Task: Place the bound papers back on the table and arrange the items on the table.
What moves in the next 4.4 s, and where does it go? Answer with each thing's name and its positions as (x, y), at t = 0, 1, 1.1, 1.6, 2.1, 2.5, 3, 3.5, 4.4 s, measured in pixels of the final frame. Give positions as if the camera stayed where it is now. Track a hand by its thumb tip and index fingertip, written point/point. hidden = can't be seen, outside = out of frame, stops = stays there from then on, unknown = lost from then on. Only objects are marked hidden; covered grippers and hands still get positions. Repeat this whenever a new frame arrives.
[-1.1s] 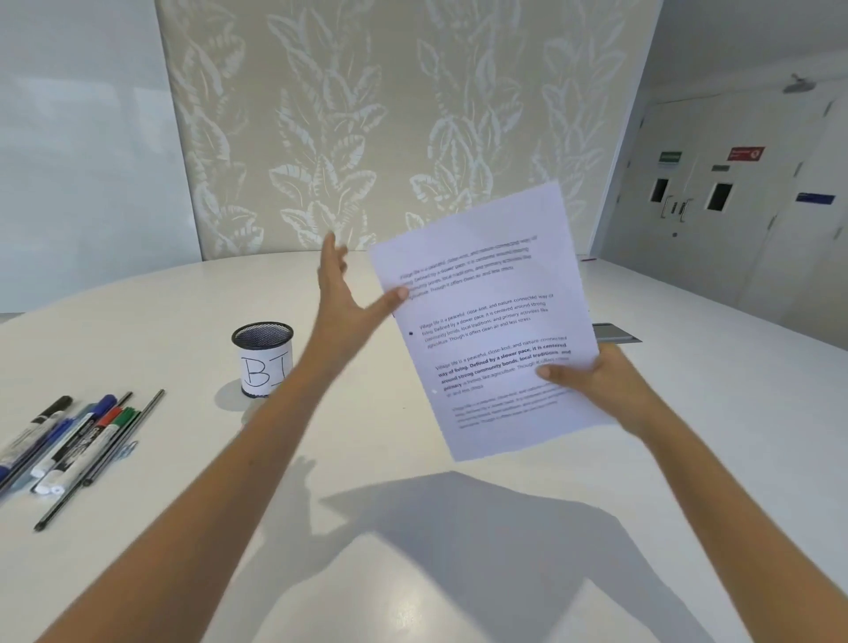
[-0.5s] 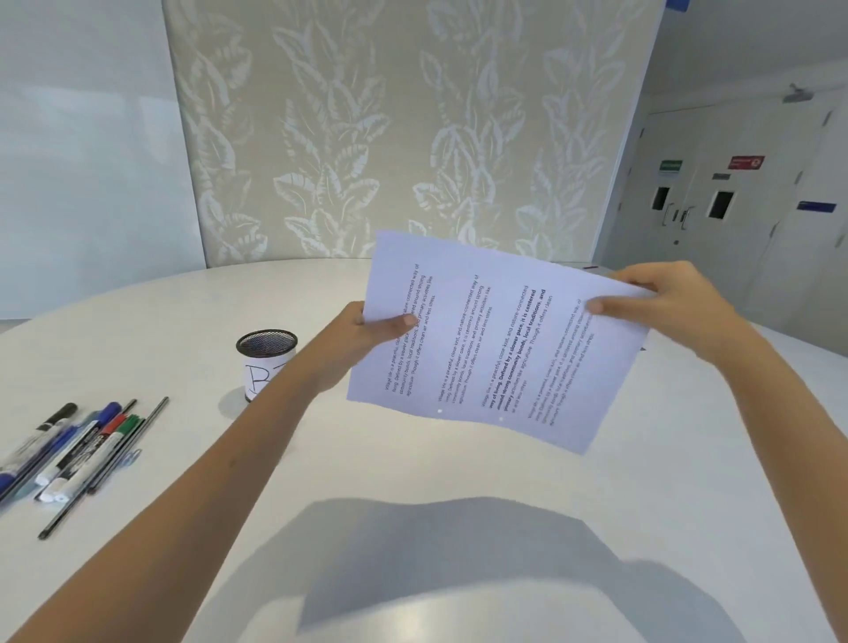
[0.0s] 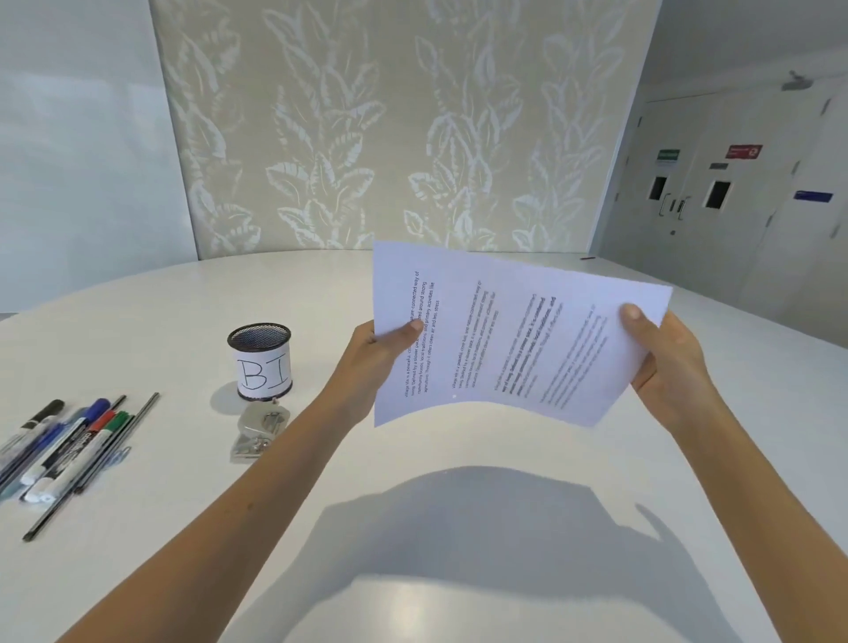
printed paper sheets: (510, 338) (505, 380) (506, 387) (537, 386) (516, 405) (500, 414) (492, 406) stops
left hand: (421, 320)/(434, 316) (436, 398)/(445, 387) (437, 408)/(446, 400) (457, 368)/(461, 362) (480, 414)/(458, 387) (478, 438)/(454, 409) (478, 435)/(452, 407) (374, 425)/(374, 387) (330, 453)/(337, 428)
right hand: (625, 312)/(612, 297) (553, 414)/(556, 402) (548, 427)/(553, 417) (595, 346)/(597, 335) (567, 409)/(575, 421) (551, 414)/(559, 408) (555, 414)/(560, 417) (502, 407)/(487, 395) (399, 446)/(378, 441)

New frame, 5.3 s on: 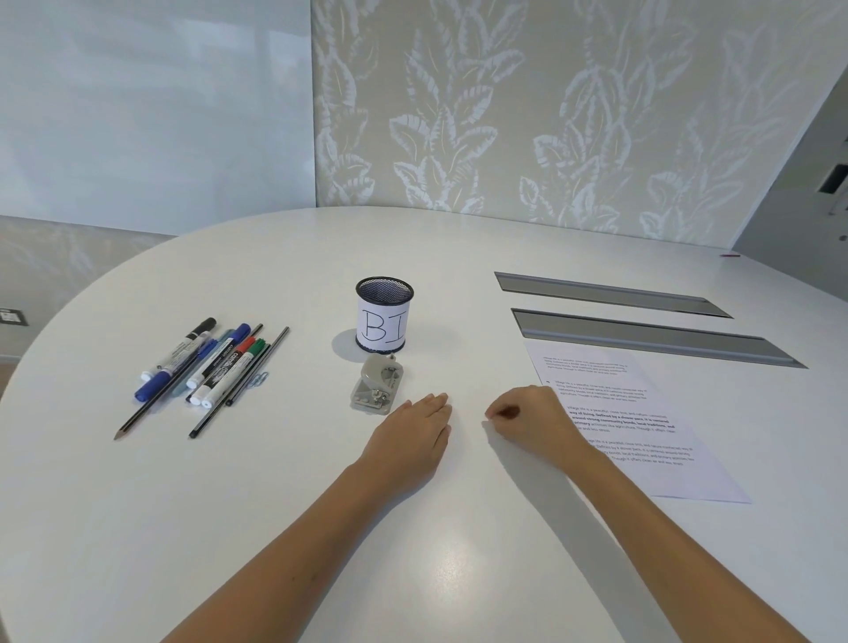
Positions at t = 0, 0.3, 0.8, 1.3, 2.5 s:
small clear plastic box of clips: (378, 384) (378, 384) (378, 384) (378, 384) (349, 389)
left hand: (444, 422)/(450, 398) (443, 421)/(450, 396) (426, 433)/(438, 421) (421, 438)/(430, 425) (325, 394)/(324, 368)
right hand: (503, 417)/(488, 419) (529, 344)/(528, 339) (414, 264)/(407, 262) (389, 269)/(381, 270) (361, 402)/(376, 376)

